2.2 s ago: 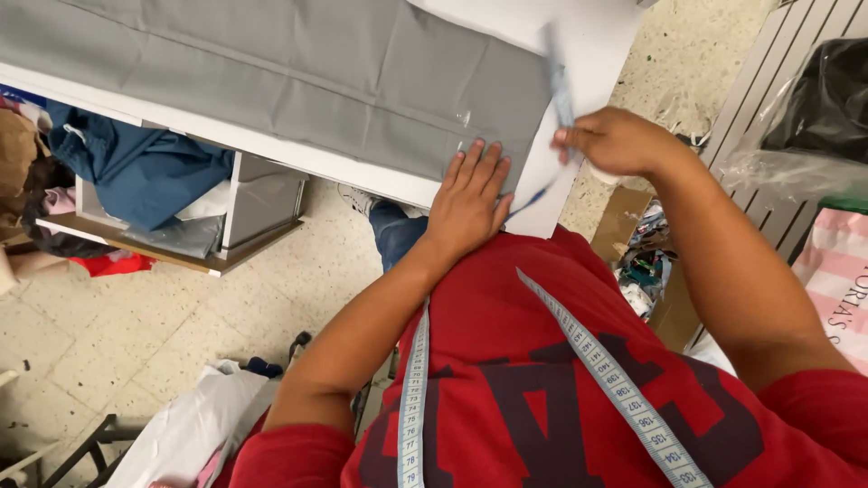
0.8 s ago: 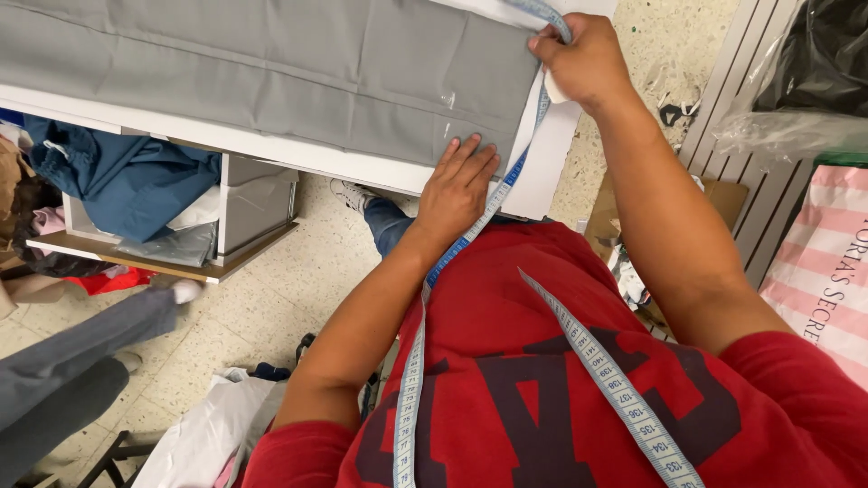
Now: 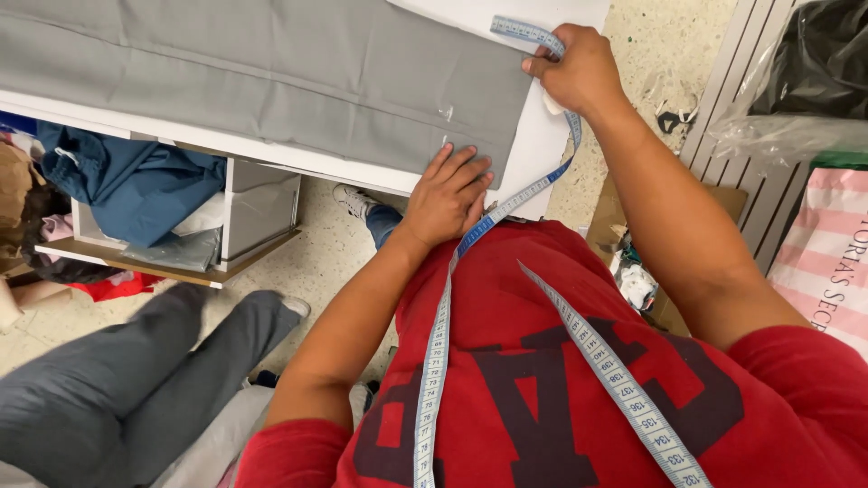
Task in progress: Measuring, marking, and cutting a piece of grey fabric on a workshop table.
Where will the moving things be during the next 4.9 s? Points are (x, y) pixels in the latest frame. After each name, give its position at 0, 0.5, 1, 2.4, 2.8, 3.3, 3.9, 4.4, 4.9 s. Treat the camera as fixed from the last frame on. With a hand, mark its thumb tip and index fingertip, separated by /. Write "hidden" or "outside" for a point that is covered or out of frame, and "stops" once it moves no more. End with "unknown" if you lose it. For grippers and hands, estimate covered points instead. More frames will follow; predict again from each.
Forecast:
light blue measuring tape: (547, 41) (545, 37) (490, 142) (499, 140) (500, 142) (499, 139) (523, 147) (513, 141) (516, 142)
white tailor's chalk: (552, 103) (553, 102) (531, 174) (542, 181) (539, 180) (544, 183) (451, 123) (454, 118) (458, 114)
left hand: (483, 188)/(491, 179) (501, 177)/(506, 134) (503, 182)/(497, 153) (499, 176)/(489, 141) (498, 176)/(489, 141) (494, 172)/(489, 139) (493, 179)/(490, 139) (507, 182)/(492, 138) (506, 182)/(493, 138)
right hand: (527, 64)/(541, 62) (523, 58)/(541, 53) (503, 143)/(503, 162) (520, 150)/(519, 164) (522, 148)/(520, 163) (522, 144)/(525, 145) (460, 117)/(446, 124) (469, 107)/(448, 122) (479, 102)/(450, 121)

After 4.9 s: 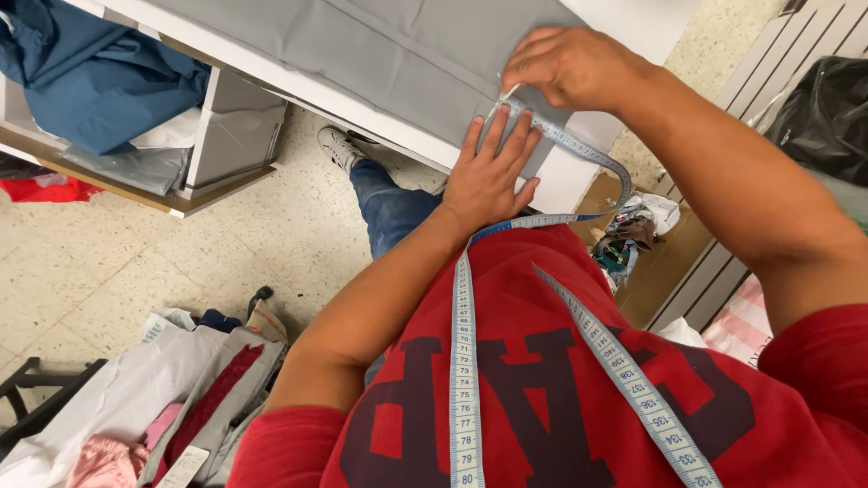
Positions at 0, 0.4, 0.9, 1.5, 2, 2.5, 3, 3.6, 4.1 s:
light blue measuring tape: (562, 138) (564, 141) (562, 138) (553, 132) (600, 78) (645, 71) (604, 67) (600, 60) (599, 58)
white tailor's chalk: (510, 92) (494, 115) (585, 26) hidden hidden hidden hidden hidden hidden
left hand: (539, 178)/(539, 127) (537, 178)/(537, 127) (538, 177)/(537, 125) (536, 178)/(536, 125) (535, 185)/(536, 128) (559, 98)/(589, 49) (574, 98)/(592, 57) (564, 97)/(587, 47) (563, 99)/(587, 47)
right hand: (534, 85)/(501, 98) (530, 99)/(494, 108) (578, 46)/(580, 26) (568, 143)/(579, 144) (614, 103)/(607, 107) (649, 88)/(633, 92) (604, 67)/(616, 87) (608, 61)/(617, 76) (603, 56)/(612, 69)

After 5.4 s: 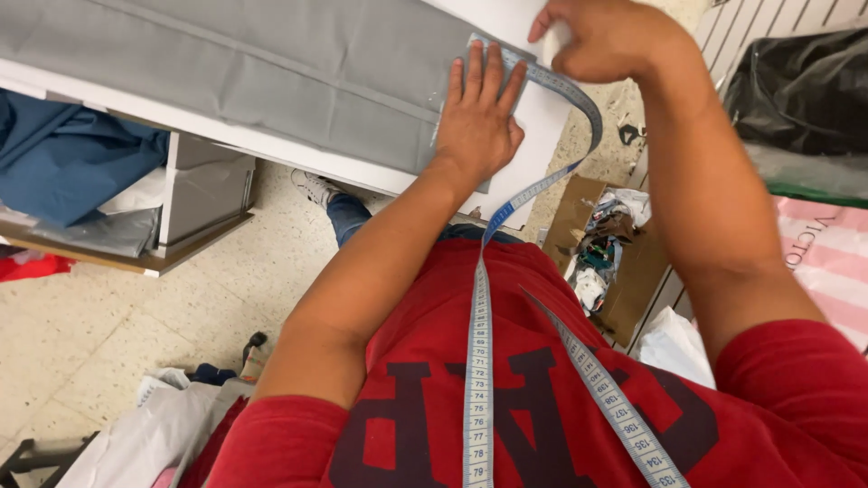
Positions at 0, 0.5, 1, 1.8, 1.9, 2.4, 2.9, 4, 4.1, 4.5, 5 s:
light blue measuring tape: (553, 81) (556, 82) (553, 80) (555, 79) (556, 79) (533, 68) (492, 172) (493, 181) stops
white tailor's chalk: (552, 43) (479, 43) (485, 36) (487, 25) outside hidden hidden hidden hidden hidden hidden
left hand: (516, 121)/(522, 61) (518, 118)/(525, 62) (521, 117)/(527, 62) (524, 120)/(527, 61) (520, 118)/(524, 58) (522, 118)/(525, 61) (457, 200)/(464, 179) (481, 217)/(491, 186) (478, 217)/(486, 183) stops
right hand: (572, 65)/(538, 42) (490, 28)/(473, 41) (498, 20)/(481, 38) (512, 13)/(480, 21) outside (539, 75)/(555, 74) (513, 178)/(510, 189) (520, 193)/(521, 191) (519, 193)/(522, 191) (517, 199)/(519, 197) (517, 200)/(519, 198)

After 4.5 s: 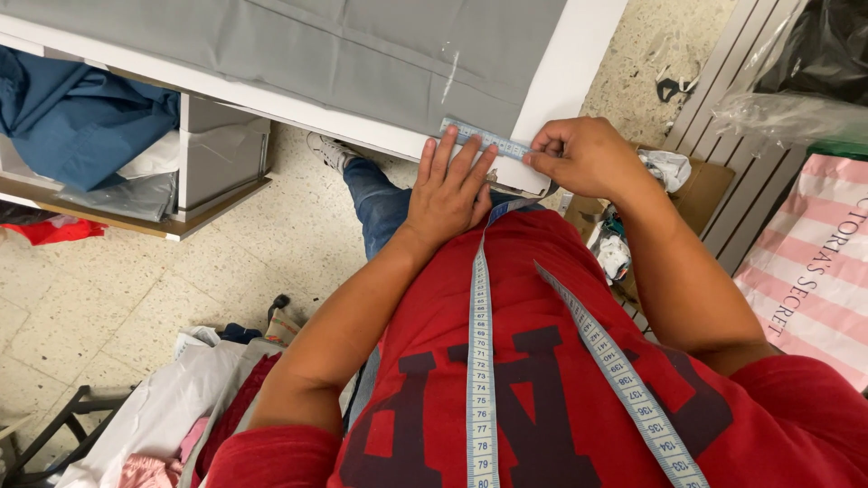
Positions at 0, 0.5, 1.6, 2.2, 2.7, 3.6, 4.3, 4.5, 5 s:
light blue measuring tape: (506, 146) (503, 148) (474, 175) (478, 170) (473, 174) (450, 176) (439, 171) (440, 171) (455, 177)
white tailor's chalk: hidden hidden (450, 103) (452, 105) (452, 106) (451, 129) (457, 124) (461, 104) (575, 104)
left hand: (487, 181)/(497, 147) (485, 179)/(493, 144) (479, 179)/(494, 146) (473, 174)/(495, 148) (476, 169)/(494, 147) (480, 160)/(497, 146) (488, 156)/(499, 145) (486, 155)/(498, 142) (471, 162)/(493, 141)
right hand: (532, 162)/(535, 160) (533, 163)/(535, 161) (454, 107)/(442, 107) (456, 108)/(444, 106) (453, 111)/(444, 107) (468, 109)/(448, 126) (473, 112)/(452, 123) (475, 91)/(456, 102) (540, 94)/(564, 111)

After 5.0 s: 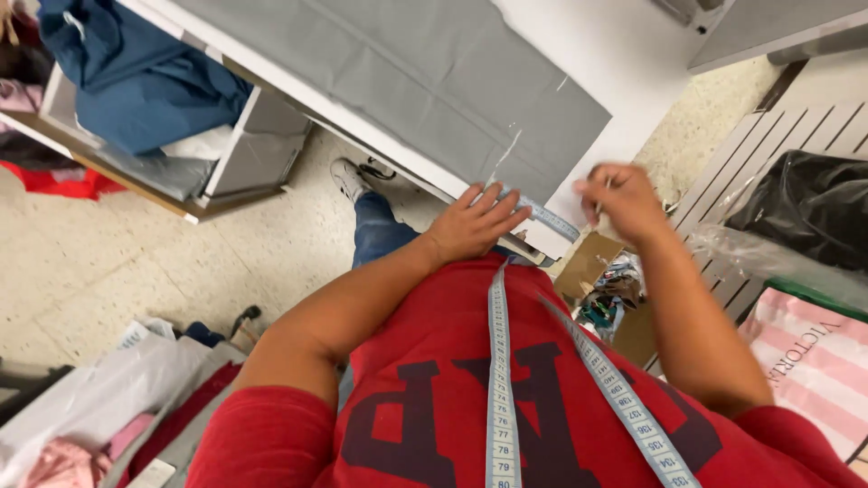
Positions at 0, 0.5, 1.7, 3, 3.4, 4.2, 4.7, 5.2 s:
light blue measuring tape: (549, 218) (557, 272) (437, 301) stops
left hand: (506, 221)/(529, 209) (473, 174)/(488, 133) (356, 67)/(377, 14) (426, 150)/(457, 135) (425, 158)/(454, 153) (587, 112)/(587, 110) (600, 107)/(596, 101) (615, 111)/(619, 99)
right hand: (576, 182)/(592, 200) (594, 278)/(601, 271) (586, 158)/(581, 128) (529, 204)/(539, 209) (552, 149)/(560, 137) (586, 136)/(616, 115) (563, 165)/(586, 150) (552, 164)/(559, 153)

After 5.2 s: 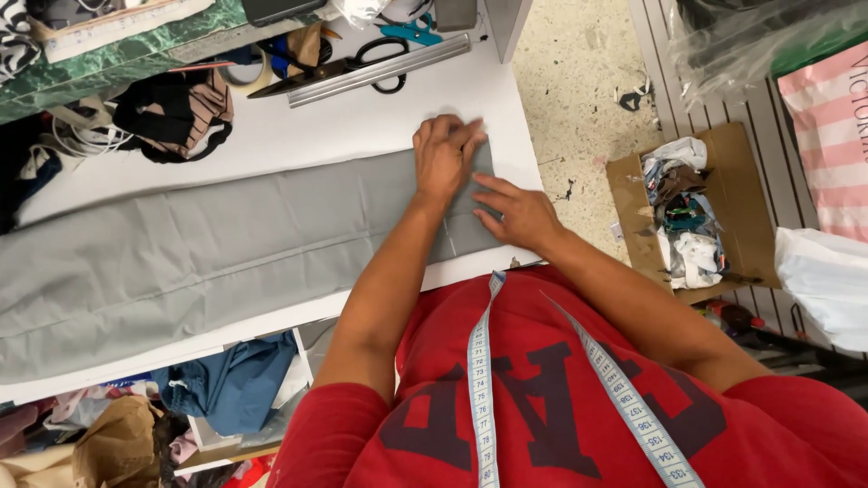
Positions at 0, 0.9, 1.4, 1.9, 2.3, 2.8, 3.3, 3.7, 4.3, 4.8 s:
long metal ruler: (380, 70) (380, 70) (380, 70) (380, 70) (380, 70) (380, 70) (417, 140) (442, 195) stops
left hand: (483, 137)/(479, 127) (481, 250)/(470, 225) (478, 257)/(474, 223) (483, 264)/(478, 226) (451, 201)/(430, 165) (451, 203)/(418, 163) (402, 214)/(385, 177) (438, 206)/(432, 166) (442, 207)/(436, 164) (440, 200)/(434, 159)
right hand: (478, 210)/(475, 199) (508, 247)/(498, 230) (522, 229)/(512, 233) (471, 214)/(461, 179) (479, 213)/(476, 162) (439, 113)/(436, 94) (465, 191)/(454, 157) (443, 280)/(460, 249) (462, 292)/(464, 268) (455, 290)/(458, 276)

